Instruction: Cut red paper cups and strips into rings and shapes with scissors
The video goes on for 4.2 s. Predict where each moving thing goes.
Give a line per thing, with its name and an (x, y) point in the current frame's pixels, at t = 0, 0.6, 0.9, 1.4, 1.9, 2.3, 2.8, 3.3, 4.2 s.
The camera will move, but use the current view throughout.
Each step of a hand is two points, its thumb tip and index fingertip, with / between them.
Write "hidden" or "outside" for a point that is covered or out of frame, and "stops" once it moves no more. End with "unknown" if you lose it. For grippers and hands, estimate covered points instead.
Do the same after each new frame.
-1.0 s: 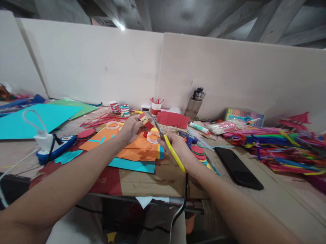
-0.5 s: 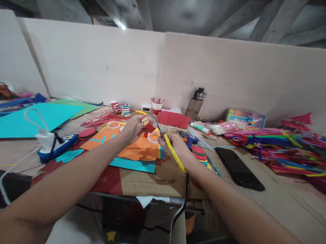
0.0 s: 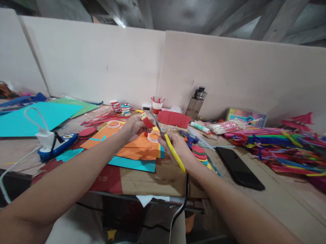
left hand: (155, 125)/(151, 124) (154, 121)/(150, 121) (154, 123)/(151, 121) (154, 123)/(150, 122) (154, 119)/(150, 119) (155, 122)/(151, 121) (153, 122)/(148, 121) (151, 118)/(146, 118) (154, 120)/(148, 120)

